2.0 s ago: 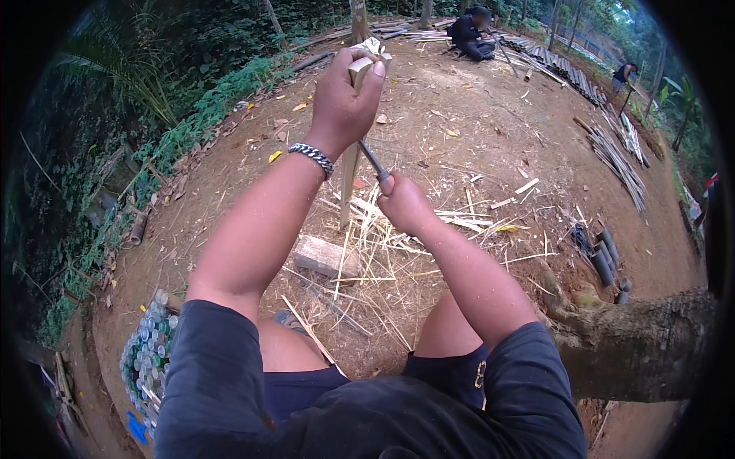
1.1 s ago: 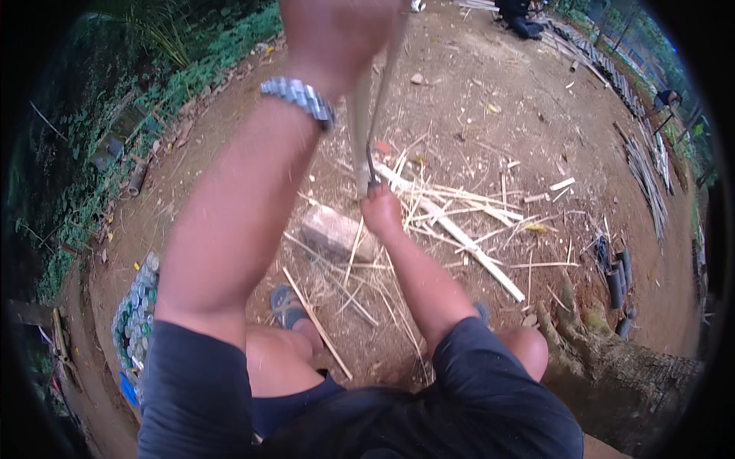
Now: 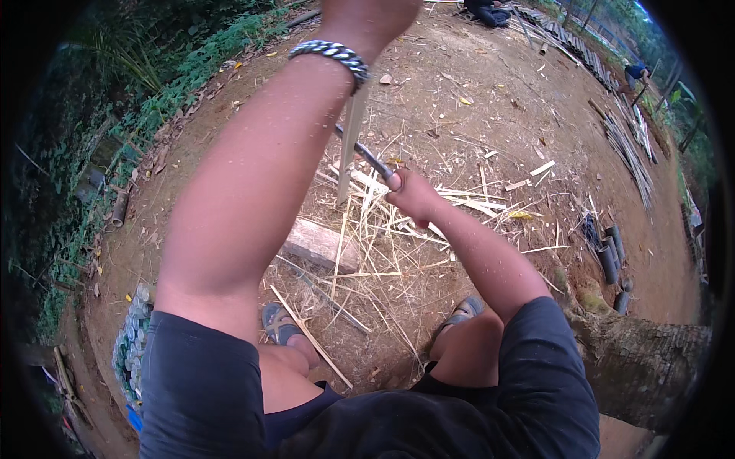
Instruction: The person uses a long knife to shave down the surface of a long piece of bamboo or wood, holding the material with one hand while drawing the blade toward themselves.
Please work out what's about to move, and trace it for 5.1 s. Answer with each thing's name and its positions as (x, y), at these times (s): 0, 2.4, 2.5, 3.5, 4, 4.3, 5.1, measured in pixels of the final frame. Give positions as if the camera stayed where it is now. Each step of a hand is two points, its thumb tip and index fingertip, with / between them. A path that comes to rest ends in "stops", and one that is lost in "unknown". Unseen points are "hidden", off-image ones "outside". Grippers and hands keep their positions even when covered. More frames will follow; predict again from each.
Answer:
long knife with reddish handle: (370, 158) (421, 238) (419, 239) (422, 262) (397, 269) (374, 271) (313, 275)
long bamboo slat: (355, 115) (203, 204) (194, 204) (158, 324) (127, 342) (168, 355) (221, 331)
left hand: outside (27, 215)/(44, 200) (18, 228)/(35, 211) (41, 349)/(45, 315) unknown
right hand: (390, 196)/(393, 186) (412, 253)/(415, 258) (412, 254)/(415, 258) (416, 289)/(420, 291) (400, 300)/(407, 298) (377, 313)/(381, 305) (332, 311)/(336, 297)

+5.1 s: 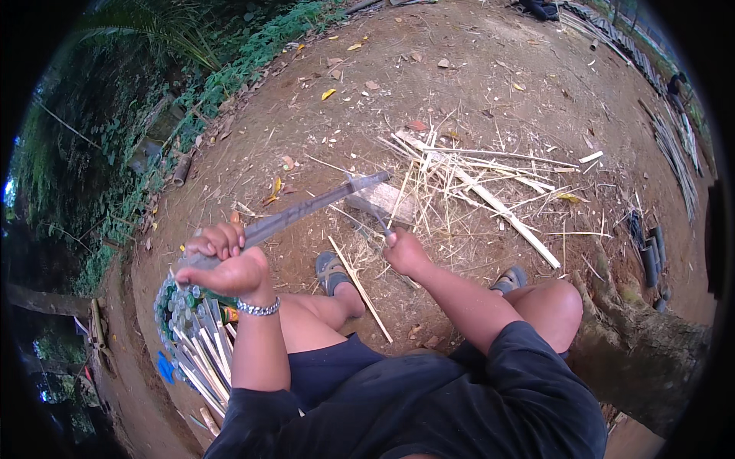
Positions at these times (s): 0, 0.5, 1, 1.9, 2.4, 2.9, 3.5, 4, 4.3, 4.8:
long knife with reddish handle: (373, 215) (349, 198) (339, 199) (367, 205) (445, 223) (443, 217) (421, 229) (403, 236) (400, 232) (394, 216)
long bamboo slat: (293, 213) (300, 217) (300, 216) (292, 216) (302, 201) (259, 209) (251, 227) (256, 212) (266, 209) (242, 245)
left hand: (173, 280)/(211, 251) (180, 317)/(214, 286) (175, 315)/(209, 287) (169, 298)/(201, 277) (182, 253)/(194, 226) (64, 273)/(75, 235) (54, 265)/(67, 211) (49, 252)/(73, 204) (46, 273)/(71, 213) (62, 341)/(82, 288)
right hand: (386, 249)/(392, 238) (379, 227)/(381, 220) (371, 212)/(373, 210) (376, 228)/(380, 224) (430, 251)/(435, 254) (432, 258)/(439, 259) (415, 267)/(422, 265) (398, 271)/(405, 266) (393, 265)/(399, 262) (389, 255)/(396, 250)

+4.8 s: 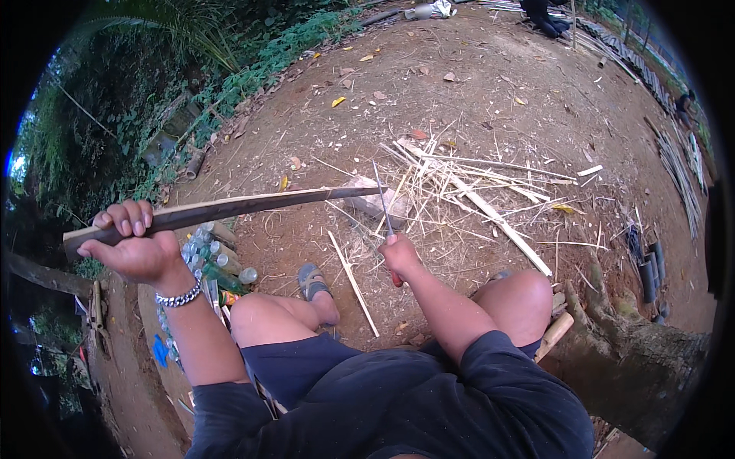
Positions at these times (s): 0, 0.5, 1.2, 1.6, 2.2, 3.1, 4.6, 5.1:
long knife with reddish handle: (385, 212) (273, 220) (240, 251) (295, 223) (286, 237) (305, 215) (393, 210) (283, 224)
long bamboo slat: (241, 205) (238, 240) (238, 265) (235, 262) (236, 257) (255, 233) (236, 218) (233, 255)
left hand: (76, 259)/(106, 220) (96, 314)/(120, 278) (116, 353)/(136, 317) (110, 347)/(132, 310) (109, 343)/(131, 310) (94, 315)/(119, 296) (81, 280)/(100, 242) (110, 346)/(139, 316)
right hand: (378, 247)/(386, 244) (312, 264)/(317, 255) (301, 290)/(302, 276) (325, 275)/(328, 267) (332, 272)/(333, 266) (348, 242)/(350, 238) (389, 236)/(391, 238) (316, 278)/(320, 267)

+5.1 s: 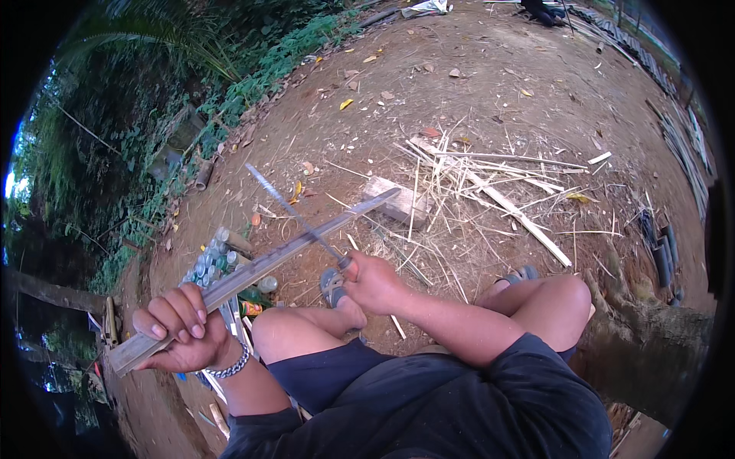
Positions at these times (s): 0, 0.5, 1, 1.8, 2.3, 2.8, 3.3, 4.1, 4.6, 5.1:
long knife with reddish handle: (308, 228) (276, 271) (369, 220) (380, 208) (376, 208) (416, 210) (333, 219) (346, 217) (287, 254) (343, 205)
long bamboo slat: (264, 264) (274, 291) (282, 272) (288, 240) (287, 229) (279, 226) (267, 248) (278, 270) (283, 243) (272, 235)
left hand: (131, 372)/(161, 337) (160, 407)/(191, 369) (153, 400)/(184, 361) (121, 360)/(150, 333) (103, 330)/(128, 310) (97, 314)/(119, 293) (120, 362)/(150, 321) (141, 390)/(179, 353) (117, 369)/(157, 338) (97, 336)/(136, 317)
right hand: (346, 283)/(350, 270) (349, 303)/(350, 292) (382, 269)/(386, 262) (399, 242)/(400, 240) (400, 232)/(401, 230) (416, 235)/(417, 235) (365, 265)/(366, 256) (372, 264)/(374, 257) (356, 260)/(358, 256) (381, 231)/(382, 229)

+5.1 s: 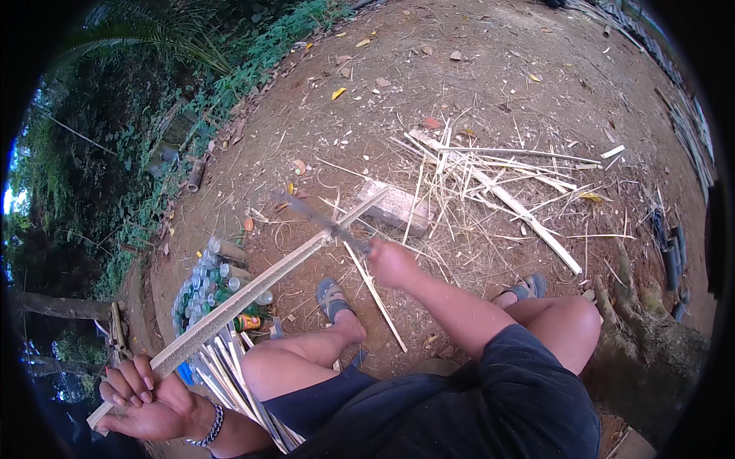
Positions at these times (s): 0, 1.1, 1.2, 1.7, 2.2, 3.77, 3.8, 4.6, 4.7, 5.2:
long knife with reddish handle: (333, 228) (404, 210) (405, 215) (299, 264) (256, 322) (314, 249) (299, 260) (408, 220) (403, 223) (319, 257)
long bamboo slat: (247, 295) (250, 278) (247, 279) (237, 335) (249, 367) (254, 298) (258, 295) (253, 281) (248, 288) (238, 348)
left hand: (102, 424)/(129, 402) (83, 378)/(104, 364) (89, 387)/(105, 364) (135, 453)/(144, 416) outside/(176, 443) (92, 409)/(123, 406) (91, 407)/(121, 403) (76, 377)/(102, 369) (86, 400)/(108, 377) outside/(144, 423)
right hand: (376, 257)/(378, 253) (412, 234)/(418, 237) (407, 241)/(410, 244) (342, 307)/(345, 295) (334, 342)/(337, 330) (363, 272)/(367, 268) (358, 274)/(360, 271) (416, 248)/(418, 248) (407, 254)/(409, 254) (355, 308)/(361, 297)

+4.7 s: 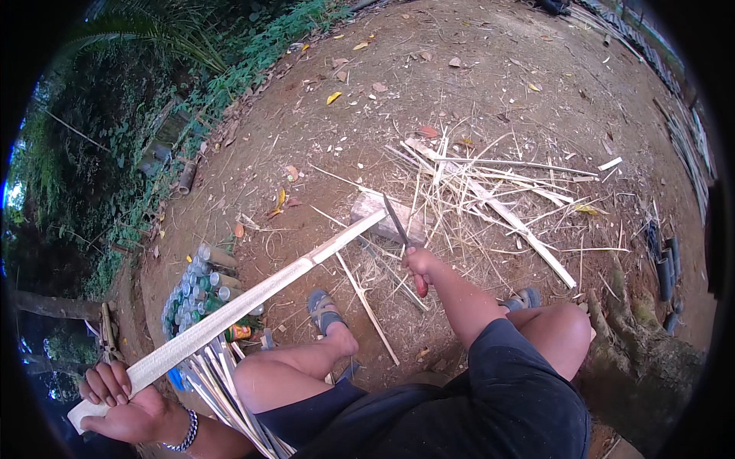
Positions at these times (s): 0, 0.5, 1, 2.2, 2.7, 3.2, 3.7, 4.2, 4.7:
long knife with reddish handle: (402, 232) (317, 271) (298, 307) (324, 269) (350, 242) (397, 237) (305, 282) (397, 247) (388, 232)
long bamboo slat: (241, 305) (233, 379) (251, 414) (250, 333) (251, 299) (240, 298) (246, 339) (245, 330) (254, 293)
left hand: (80, 421)/(100, 399) outside/(141, 450) outside unknown
right hand: (405, 264)/(407, 263) (352, 325)/(359, 314) (348, 356)/(350, 341) (368, 307)/(368, 299) (386, 274)/(388, 266) (393, 270)/(396, 270) (354, 320)/(356, 312) (401, 282)/(404, 275) (402, 266)/(404, 261)

